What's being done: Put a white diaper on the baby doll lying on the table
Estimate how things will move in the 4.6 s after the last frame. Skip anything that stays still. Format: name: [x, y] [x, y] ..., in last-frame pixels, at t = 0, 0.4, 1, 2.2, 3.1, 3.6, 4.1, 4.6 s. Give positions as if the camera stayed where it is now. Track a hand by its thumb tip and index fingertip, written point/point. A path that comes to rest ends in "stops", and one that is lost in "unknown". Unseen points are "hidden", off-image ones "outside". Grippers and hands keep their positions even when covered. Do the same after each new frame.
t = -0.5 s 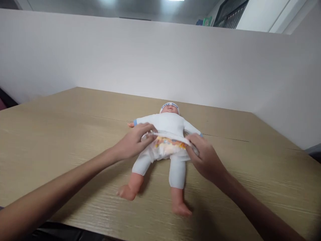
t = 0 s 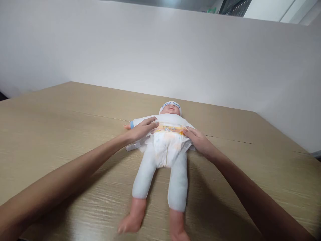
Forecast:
white diaper: [167, 143] [166, 146] [165, 152] [164, 156] [159, 147] [159, 147] [162, 148] [162, 149]
left hand: [161, 122]/[159, 127] [156, 118]/[159, 118] [190, 147]/[185, 137] [187, 149]/[185, 132] [140, 144]/[131, 144] [144, 127]/[135, 135] [155, 125]/[153, 127] [157, 127]/[151, 132]
right hand: [182, 128]/[181, 135] [193, 139]/[193, 137] [190, 150]/[195, 153] [185, 152]/[180, 137] [152, 133]/[153, 131] [150, 138]/[152, 126] [157, 127]/[154, 122] [161, 126]/[158, 121]

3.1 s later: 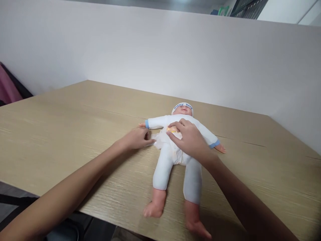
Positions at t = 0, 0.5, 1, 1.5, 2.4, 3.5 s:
white diaper: [175, 144] [175, 144] [178, 145] [178, 146] [181, 144] [182, 146]
left hand: [156, 141]/[147, 140] [163, 125]/[154, 132] [171, 123]/[169, 125] [174, 125]/[167, 130] [177, 161]/[169, 156] [174, 158]/[168, 152]
right hand: [170, 130]/[169, 129] [166, 135]/[168, 124] [174, 125]/[170, 121] [176, 125]/[174, 120] [185, 163]/[188, 166] [190, 159]/[195, 157]

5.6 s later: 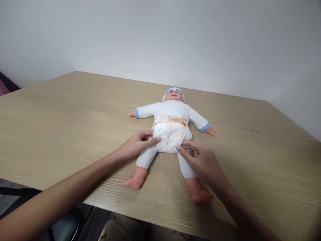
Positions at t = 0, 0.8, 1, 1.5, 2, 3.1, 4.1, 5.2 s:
left hand: [162, 138]/[162, 143] [163, 138]/[164, 140] [162, 138]/[164, 140] [162, 138]/[165, 137] [162, 138]/[163, 140] [159, 128]/[154, 139] [158, 127]/[154, 139] [158, 128]/[158, 139]
right hand: [178, 145]/[178, 148] [178, 147]/[177, 146] [177, 149]/[176, 147] [179, 150]/[177, 144] [172, 146]/[175, 148] [182, 136]/[183, 147] [183, 136]/[183, 147] [180, 137]/[175, 135]

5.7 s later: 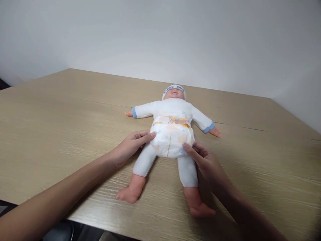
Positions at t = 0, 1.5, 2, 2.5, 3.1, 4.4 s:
left hand: [158, 133]/[159, 141] [156, 132]/[161, 138] [156, 131]/[146, 144] [155, 133]/[147, 144] [140, 133]/[138, 127] [153, 111]/[152, 107]
right hand: [183, 142]/[180, 146] [182, 145]/[177, 141] [182, 145]/[184, 153] [182, 148]/[187, 152] [210, 148]/[209, 143] [194, 113]/[192, 112]

